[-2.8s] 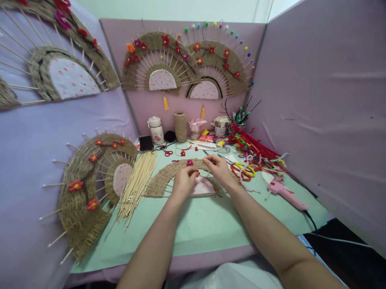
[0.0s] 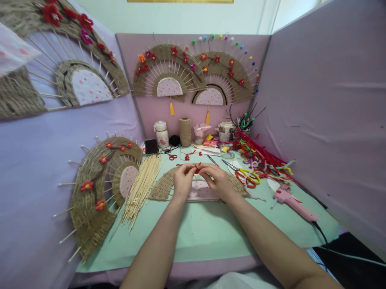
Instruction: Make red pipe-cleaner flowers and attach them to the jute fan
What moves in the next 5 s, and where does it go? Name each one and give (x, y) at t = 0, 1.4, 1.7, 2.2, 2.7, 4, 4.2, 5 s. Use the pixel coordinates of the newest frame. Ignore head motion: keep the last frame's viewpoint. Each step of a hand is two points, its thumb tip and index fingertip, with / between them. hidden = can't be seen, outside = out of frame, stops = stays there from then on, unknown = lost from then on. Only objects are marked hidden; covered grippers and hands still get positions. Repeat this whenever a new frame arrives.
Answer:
left hand: (195, 168)/(196, 167) (194, 165)/(188, 163) (197, 167)/(193, 163) (199, 169)/(195, 165) (201, 171)/(197, 169) (201, 171)/(197, 170) (202, 172)/(198, 170) (204, 172)/(201, 171)
right hand: (203, 174)/(199, 175) (201, 175)/(198, 177) (207, 167)/(205, 169) (206, 168)/(203, 170) (203, 171)/(201, 172) (203, 172)/(202, 173) stops

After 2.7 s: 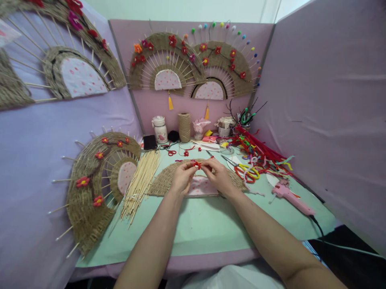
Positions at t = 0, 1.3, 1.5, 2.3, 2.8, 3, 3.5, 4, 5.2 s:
red pipe-cleaner flower: (198, 165) (199, 167) (199, 167) (199, 168) (200, 165) (201, 165) (200, 166) (203, 172) (200, 163)

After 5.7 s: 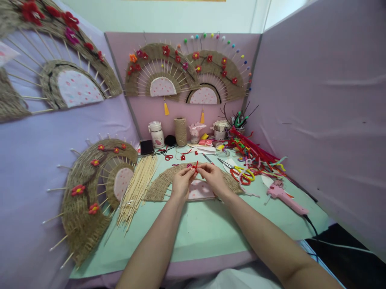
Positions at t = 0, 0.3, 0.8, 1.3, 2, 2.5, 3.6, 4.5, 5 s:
left hand: (196, 168)/(194, 167) (196, 168)/(193, 167) (191, 168)/(188, 166) (198, 169)/(196, 168) (196, 169)/(195, 168) (197, 170)/(195, 169) (196, 176)/(193, 175) (196, 173)/(198, 174) (194, 171)/(192, 167)
right hand: (199, 168)/(197, 170) (199, 167)/(197, 171) (205, 167)/(204, 168) (201, 166)/(200, 167) (198, 169)/(197, 172) (198, 170)/(199, 176) (200, 175)/(197, 169) (198, 172)/(203, 176) (198, 170)/(196, 167)

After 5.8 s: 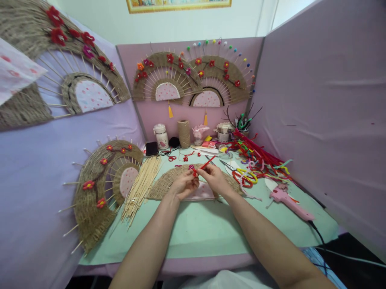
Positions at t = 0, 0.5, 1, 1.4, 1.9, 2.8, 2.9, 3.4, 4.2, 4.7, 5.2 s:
right hand: (198, 170)/(198, 172) (200, 173)/(204, 176) (199, 172)/(198, 169) (200, 172)/(195, 171) (200, 171)/(197, 172) (201, 168)/(198, 170) (200, 169)/(197, 168) (200, 170)/(199, 173) (198, 171)/(196, 171) (200, 174)/(199, 174) (202, 170)/(202, 171)

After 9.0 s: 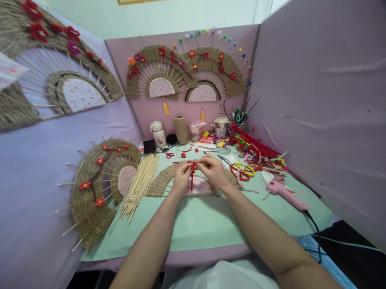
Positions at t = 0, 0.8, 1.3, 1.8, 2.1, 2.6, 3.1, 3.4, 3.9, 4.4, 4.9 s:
right hand: (199, 163)/(196, 163) (199, 167)/(199, 171) (198, 165)/(196, 165) (198, 165)/(196, 165) (196, 166)/(193, 164) (196, 167)/(193, 167) (198, 162)/(196, 162) (198, 163)/(197, 164) (196, 165)/(197, 166) (198, 165)/(197, 166) (195, 165)/(195, 169)

